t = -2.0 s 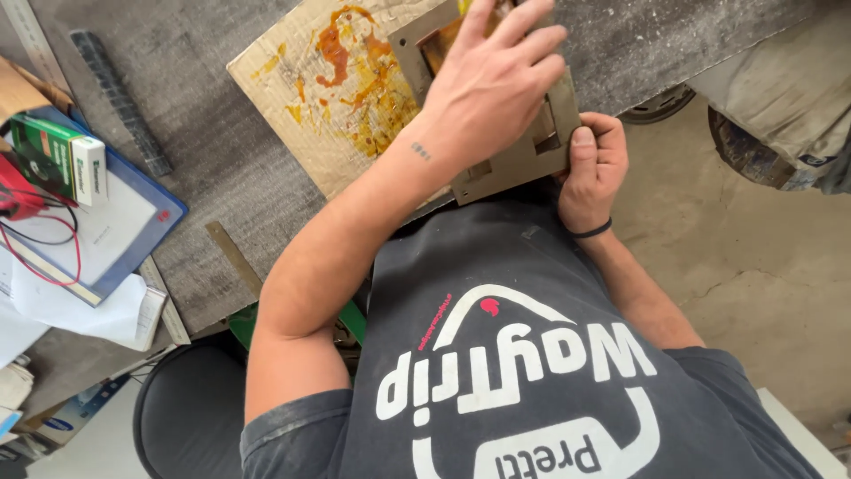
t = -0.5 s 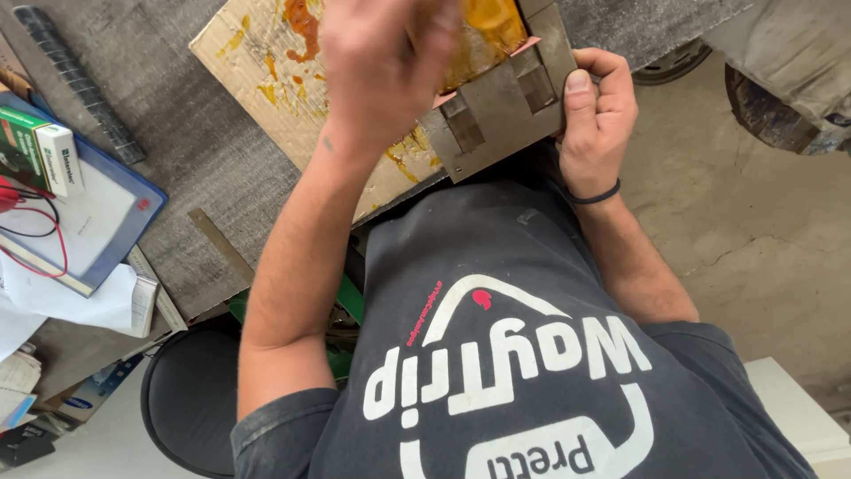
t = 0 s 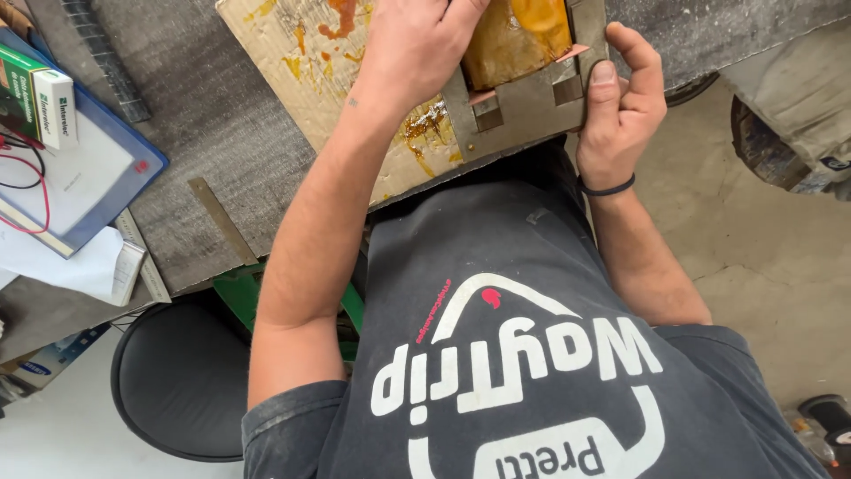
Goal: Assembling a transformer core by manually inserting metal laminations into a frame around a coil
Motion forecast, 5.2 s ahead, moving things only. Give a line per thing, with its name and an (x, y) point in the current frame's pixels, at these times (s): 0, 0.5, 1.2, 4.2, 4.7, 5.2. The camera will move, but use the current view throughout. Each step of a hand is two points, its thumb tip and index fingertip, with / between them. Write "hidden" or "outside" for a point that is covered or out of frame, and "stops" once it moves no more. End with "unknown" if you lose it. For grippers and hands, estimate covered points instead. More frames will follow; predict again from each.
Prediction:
E-shaped metal lamination stack: (534, 111) (521, 106) (523, 84) hidden hidden hidden
right hand: (606, 67)/(615, 32) (587, 66)/(621, 14) (521, 102)/outside unknown

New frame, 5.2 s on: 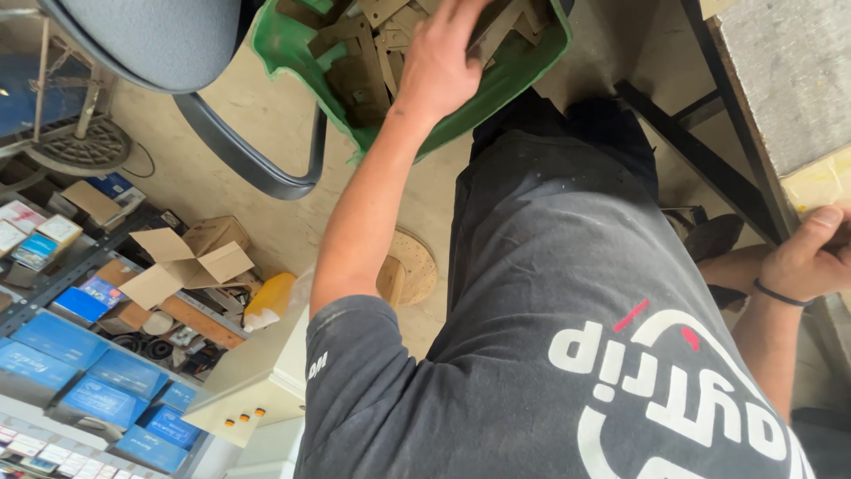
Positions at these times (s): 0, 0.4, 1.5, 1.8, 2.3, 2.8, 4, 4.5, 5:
E-shaped metal lamination stack: (489, 24) (457, 32) (728, 242) (757, 253) (776, 259) (829, 236) outside outside outside
left hand: (468, 54)/outside (451, 57)/(444, 16) (655, 243)/(704, 239) (695, 277)/(738, 273) (696, 307)/(730, 286) (832, 246)/outside outside outside outside
right hand: (837, 211)/(827, 207) (837, 206)/(835, 213) (764, 247)/(775, 229) (818, 294)/(826, 271) (817, 302)/outside outside/(821, 237) outside outside outside

